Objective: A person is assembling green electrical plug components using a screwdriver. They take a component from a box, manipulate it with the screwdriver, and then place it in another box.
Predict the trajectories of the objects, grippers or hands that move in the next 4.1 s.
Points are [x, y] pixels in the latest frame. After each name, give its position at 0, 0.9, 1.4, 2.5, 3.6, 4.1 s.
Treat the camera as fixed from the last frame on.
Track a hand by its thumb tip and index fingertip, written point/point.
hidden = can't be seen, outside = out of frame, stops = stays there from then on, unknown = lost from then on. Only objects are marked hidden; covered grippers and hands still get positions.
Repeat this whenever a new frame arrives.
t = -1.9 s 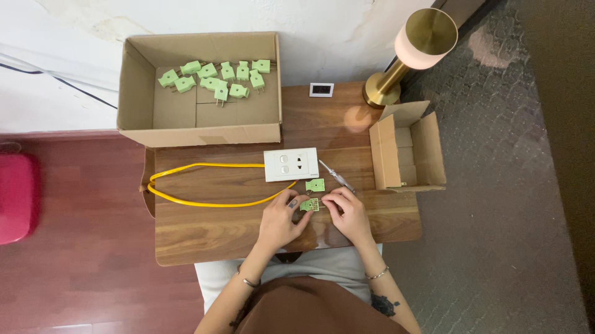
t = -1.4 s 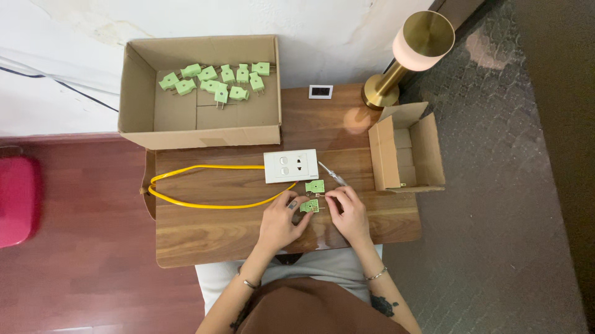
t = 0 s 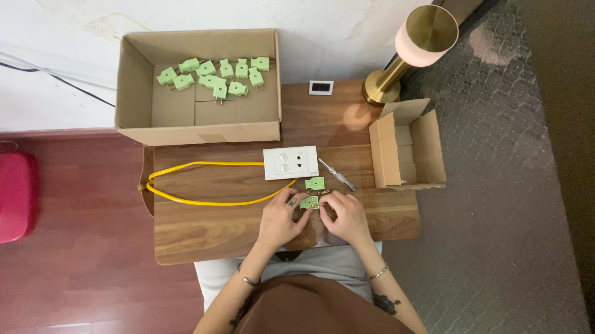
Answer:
left hand: [309, 211]/[307, 198] [309, 212]/[308, 199] [309, 212]/[307, 200] [285, 195]/[289, 188] [277, 208]/[281, 206] [289, 209]/[292, 210]

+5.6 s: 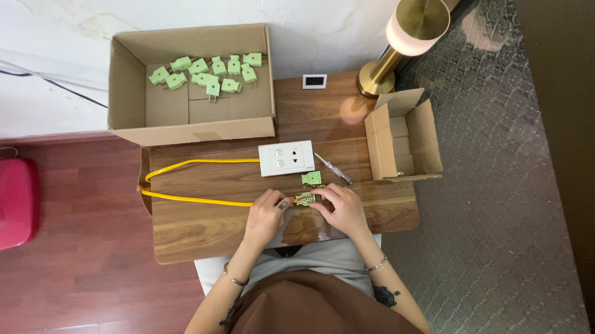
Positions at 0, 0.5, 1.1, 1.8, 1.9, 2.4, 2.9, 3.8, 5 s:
small brass plug prong: [318, 186] hidden hidden [319, 188] [320, 189] [315, 198] stops
right hand: [311, 204]/[312, 194] [310, 204]/[312, 193] [312, 202]/[313, 191] [324, 190]/[324, 190] [324, 190]/[323, 189] [320, 199]/[319, 198] [320, 202]/[318, 201] stops

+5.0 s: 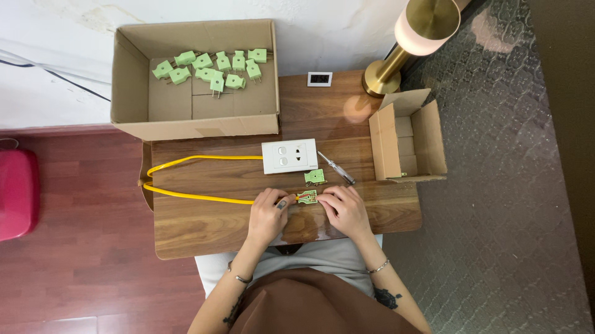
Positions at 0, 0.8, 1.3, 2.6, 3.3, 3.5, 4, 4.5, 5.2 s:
small brass plug prong: [319, 184] [320, 184] [319, 188] [316, 194] stops
right hand: [321, 200]/[319, 202] [326, 186]/[326, 182] [327, 188]/[327, 189] [320, 195]/[321, 194] [313, 200]/[313, 196] [313, 201]/[314, 196] [315, 199]/[315, 195] [320, 183]/[314, 180] [329, 183]/[325, 178]

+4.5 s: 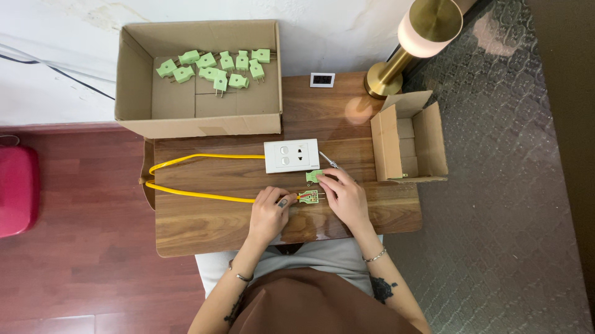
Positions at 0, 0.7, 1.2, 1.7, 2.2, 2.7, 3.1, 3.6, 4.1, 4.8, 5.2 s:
green plug cover half: [315, 175] [324, 177] [325, 179] [325, 179] [313, 193] [310, 197] [310, 197] [309, 198] [309, 197] [310, 201] [310, 194]
left hand: [295, 197]/[294, 198] [295, 197]/[295, 198] [294, 196]/[294, 198] [294, 197]/[295, 199] [293, 196]/[293, 199] [293, 197]/[295, 199] [294, 197]/[295, 199] [294, 197]/[295, 199] [296, 198]/[295, 198] [308, 202]/[305, 195] [309, 198]/[305, 193]
right hand: [322, 183]/[317, 180] [331, 183]/[327, 178] [328, 184]/[329, 175] [325, 188]/[329, 175] [313, 203]/[312, 187] [311, 205]/[309, 190] [310, 204]/[309, 191] [311, 204]/[309, 192] [311, 205]/[309, 191] [313, 204]/[309, 193] [314, 199]/[315, 189]

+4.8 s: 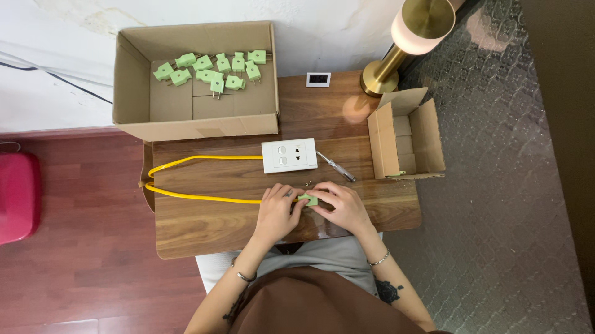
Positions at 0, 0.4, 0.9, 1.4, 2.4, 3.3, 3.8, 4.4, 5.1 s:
left hand: [306, 201]/[303, 194] [308, 197]/[303, 192] [305, 199]/[302, 195] [300, 202]/[301, 202] [293, 187]/[298, 187] [296, 183]/[295, 186] [297, 183]/[295, 185] [300, 195]/[301, 192] [306, 200]/[305, 197]

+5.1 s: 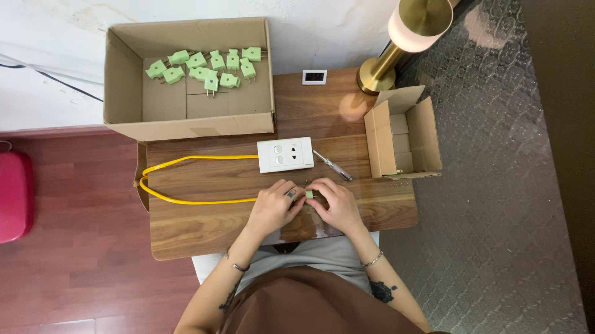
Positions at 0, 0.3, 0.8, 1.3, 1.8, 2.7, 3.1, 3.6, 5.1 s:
green plug base half: [309, 195] [309, 194] [308, 194] [308, 195] [307, 195] [308, 195] [306, 195] [308, 196] [301, 176]
green plug cover half: [309, 196] [309, 195] [308, 195] [308, 196] [308, 196] [308, 195] [306, 196] [308, 197] [301, 176]
left hand: [301, 200]/[301, 196] [301, 199]/[301, 196] [302, 200]/[301, 195] [301, 201]/[298, 203] [300, 202]/[297, 203] [297, 200]/[302, 197] [297, 201]/[300, 199] [300, 200]/[303, 197] [301, 183]/[302, 176]
right hand: [307, 201]/[307, 190] [307, 201]/[307, 190] [307, 201]/[307, 190] [307, 201]/[308, 190] [307, 201]/[307, 189] [306, 201]/[308, 189] [306, 202]/[306, 190] [309, 203]/[312, 186] [310, 183]/[309, 184]

